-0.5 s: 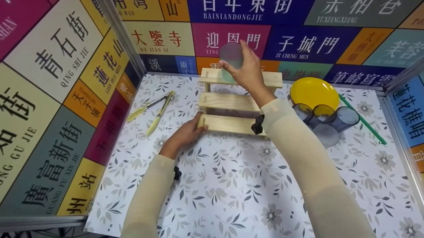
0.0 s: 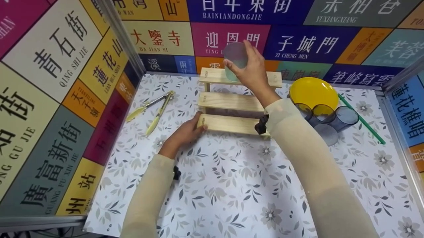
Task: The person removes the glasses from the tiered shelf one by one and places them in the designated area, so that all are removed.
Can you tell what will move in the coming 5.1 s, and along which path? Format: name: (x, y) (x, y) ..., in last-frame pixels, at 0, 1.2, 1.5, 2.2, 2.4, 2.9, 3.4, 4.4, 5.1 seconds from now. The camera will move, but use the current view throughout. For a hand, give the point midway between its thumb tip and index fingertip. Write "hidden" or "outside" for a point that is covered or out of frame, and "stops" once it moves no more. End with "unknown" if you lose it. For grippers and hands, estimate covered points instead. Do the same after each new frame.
frosted pale green glass: (235, 61) (256, 65) (264, 67) (285, 76) (290, 78) (305, 89) (316, 96) (341, 107) (353, 117)
right hand: (238, 48) (258, 52) (267, 55) (289, 64) (295, 67) (309, 77) (321, 84) (346, 96) (359, 105)

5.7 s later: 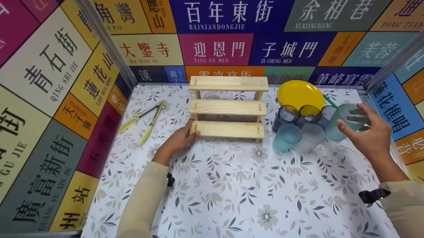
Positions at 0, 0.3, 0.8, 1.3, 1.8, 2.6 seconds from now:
frosted pale green glass: (344, 122) (345, 125) (340, 131) (337, 137) (334, 139) (333, 140)
right hand: (348, 110) (348, 114) (343, 122) (340, 127) (337, 130) (336, 130)

